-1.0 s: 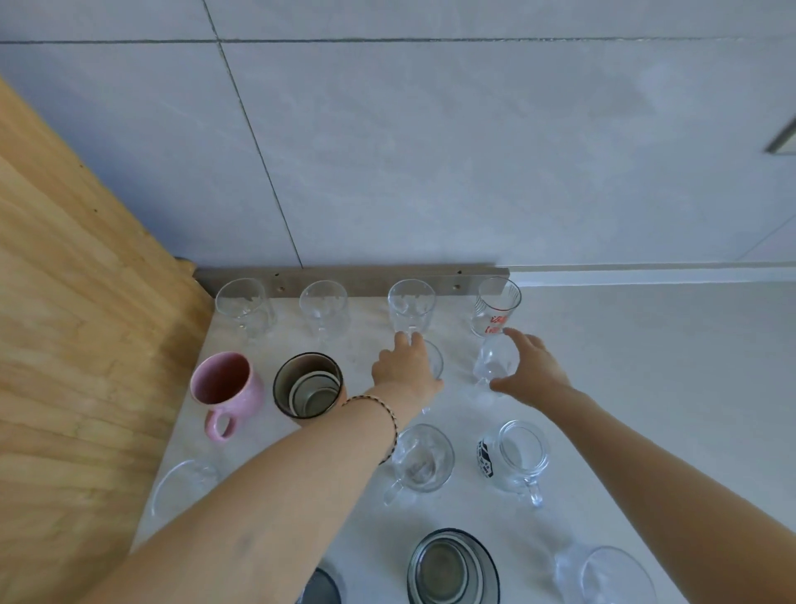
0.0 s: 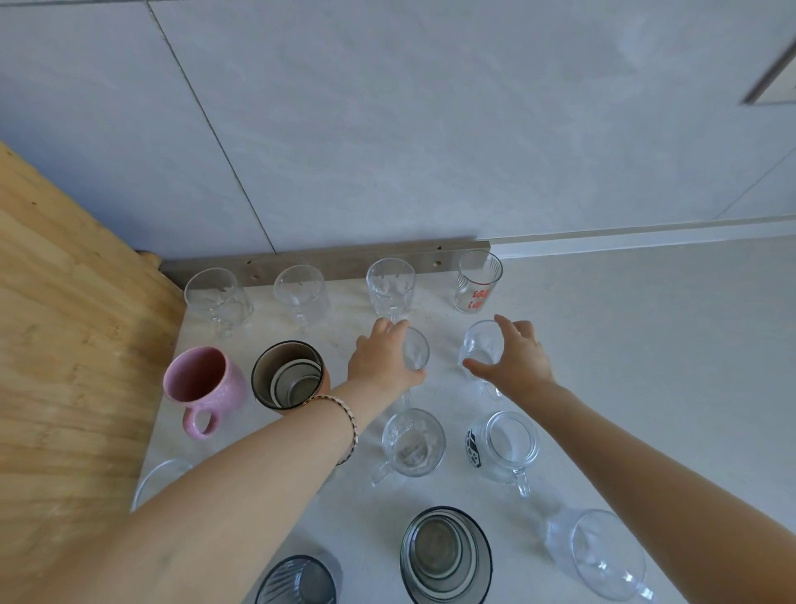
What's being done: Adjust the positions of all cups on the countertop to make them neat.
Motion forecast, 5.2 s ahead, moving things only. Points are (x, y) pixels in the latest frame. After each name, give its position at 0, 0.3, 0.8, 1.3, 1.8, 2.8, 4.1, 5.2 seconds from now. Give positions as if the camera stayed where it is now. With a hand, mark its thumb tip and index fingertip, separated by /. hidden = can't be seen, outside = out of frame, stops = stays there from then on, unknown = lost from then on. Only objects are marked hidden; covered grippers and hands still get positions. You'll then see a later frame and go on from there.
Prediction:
round clear glass cup with handle: (167, 488) (167, 488) (167, 488) (185, 506) (193, 500) (182, 499) stops
faintly tinted glass mug: hidden hidden (265, 496) (265, 496) (266, 505) (293, 489) stops
glass jar mug with black logo: (502, 445) (502, 445) (502, 445) (502, 445) (502, 445) (502, 445) (516, 456) (521, 455)
ribbed blue-grey glass tumbler: (298, 584) (298, 584) (298, 584) (298, 584) (298, 584) (298, 584) (298, 584) outside
left hand: (426, 370)/(404, 319) (422, 369)/(400, 314) (208, 507)/(180, 440) (184, 536)/(207, 455) (209, 530)/(202, 449) (261, 477)/(239, 420) (424, 483)/(414, 405) outside/(155, 559)
right hand: (463, 361)/(497, 313) (455, 363)/(495, 306) (265, 486)/(315, 419) (247, 531)/(324, 463) (246, 517)/(297, 452) (363, 470)/(380, 436) (515, 488)/(515, 417) outside/(272, 556)

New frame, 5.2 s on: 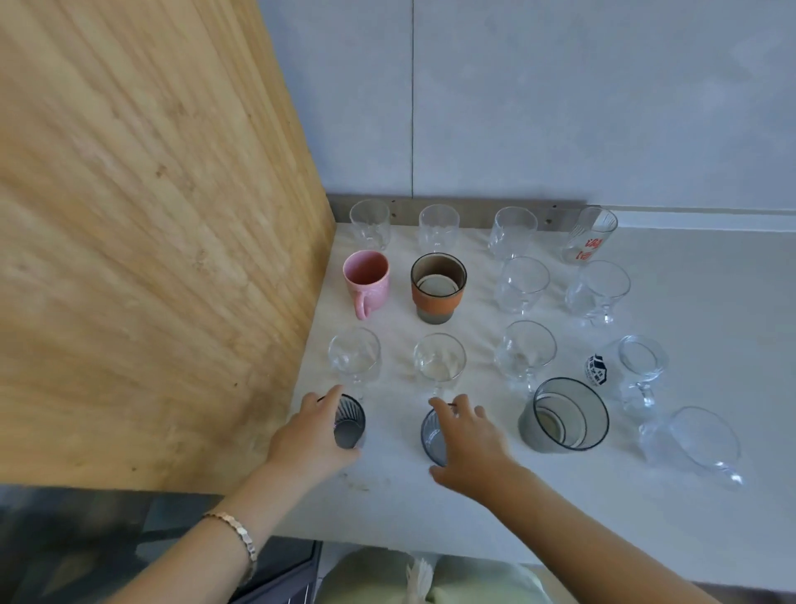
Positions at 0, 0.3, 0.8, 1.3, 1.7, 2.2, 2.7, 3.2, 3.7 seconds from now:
ribbed smoky glass tumbler: (341, 422) (337, 443) (334, 451) stops
ribbed blue-grey glass tumbler: (446, 436) (433, 467) (428, 474) stops
large grey-green glass tumbler: (565, 416) (565, 416) (565, 416) (569, 412) (556, 438) (558, 449) (556, 456) stops
bluish clear cup with handle: (692, 441) (692, 441) (692, 441) (692, 441) (683, 468) (671, 466) (664, 471) stops
left hand: (364, 445)/(343, 384) (351, 474)/(349, 406) (399, 458)/(383, 387) (591, 453)/(578, 365) (584, 478)/(562, 395) (590, 489)/(562, 403) (461, 399)/(427, 335) (457, 379)/(437, 321) (453, 358)/(429, 320)
right hand: (422, 469)/(429, 395) (407, 490)/(425, 415) (435, 511)/(468, 422) (686, 457)/(729, 390) (663, 482)/(687, 431) (639, 471)/(668, 435) (529, 379)/(543, 324) (510, 372)/(534, 326) (540, 362)/(559, 348)

